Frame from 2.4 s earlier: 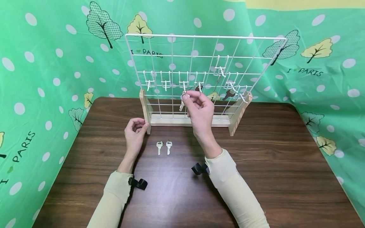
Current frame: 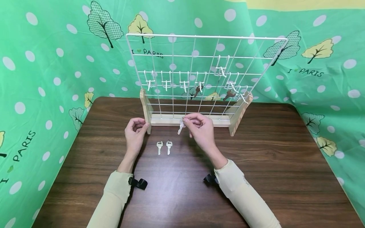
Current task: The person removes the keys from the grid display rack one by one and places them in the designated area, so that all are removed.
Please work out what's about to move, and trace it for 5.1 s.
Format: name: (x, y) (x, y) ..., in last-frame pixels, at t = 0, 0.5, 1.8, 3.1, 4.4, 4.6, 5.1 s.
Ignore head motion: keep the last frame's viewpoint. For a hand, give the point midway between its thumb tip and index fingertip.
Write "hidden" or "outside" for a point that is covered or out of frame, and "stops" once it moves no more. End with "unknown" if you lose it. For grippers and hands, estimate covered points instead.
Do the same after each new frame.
silver key with ring: (181, 127) (181, 131) (178, 142) (177, 147) stops
right hand: (189, 119) (189, 124) (185, 137) (184, 142) (185, 141) (185, 140) (186, 135)

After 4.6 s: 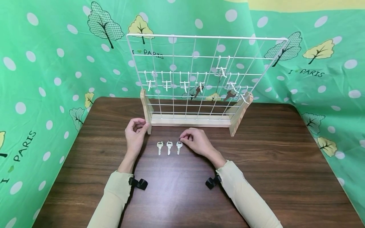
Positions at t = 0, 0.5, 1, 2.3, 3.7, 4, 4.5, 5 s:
right hand: (186, 140) (186, 135) (187, 130) (200, 110) (201, 94) (202, 94) stops

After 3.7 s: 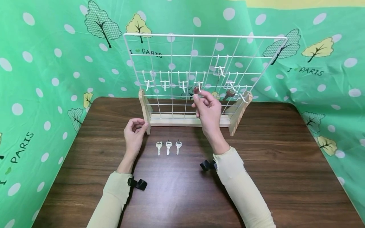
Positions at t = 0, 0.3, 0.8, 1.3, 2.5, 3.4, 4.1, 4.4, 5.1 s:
silver key with ring: (197, 91) (197, 92) (197, 95) (196, 96) (198, 99) (197, 110) (194, 118) (194, 121) (192, 127)
right hand: (200, 94) (201, 93) (203, 94) (202, 95) (205, 98) (205, 107) (202, 116) (201, 118) (200, 124)

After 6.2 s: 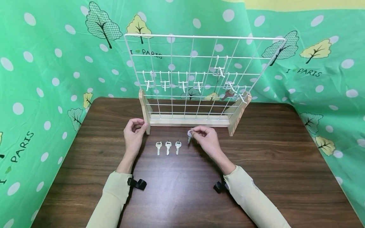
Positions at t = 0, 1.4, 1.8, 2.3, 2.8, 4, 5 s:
silver key with ring: (189, 137) (187, 142) (187, 142) (188, 145) stops
right hand: (197, 133) (196, 140) (196, 140) (197, 141) (196, 141) (193, 147) (193, 146)

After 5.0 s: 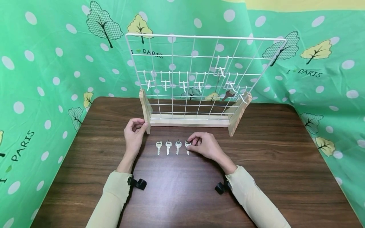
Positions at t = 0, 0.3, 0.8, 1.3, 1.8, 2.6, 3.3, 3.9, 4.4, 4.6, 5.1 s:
right hand: (193, 145) (194, 141) (199, 132) (209, 119) (219, 105) (227, 90) (231, 80) (227, 76) (225, 74) (227, 74) (228, 75)

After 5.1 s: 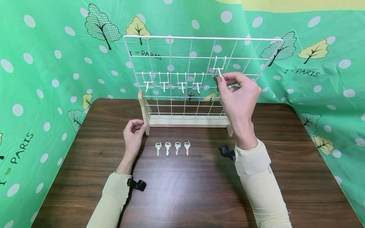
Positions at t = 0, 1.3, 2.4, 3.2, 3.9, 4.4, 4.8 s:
silver key with ring: (216, 78) (216, 87) (210, 109) (204, 129) (201, 137) (200, 142) (199, 145)
right hand: (226, 76) (227, 83) (222, 103) (214, 124) (211, 133) (208, 137) (207, 140)

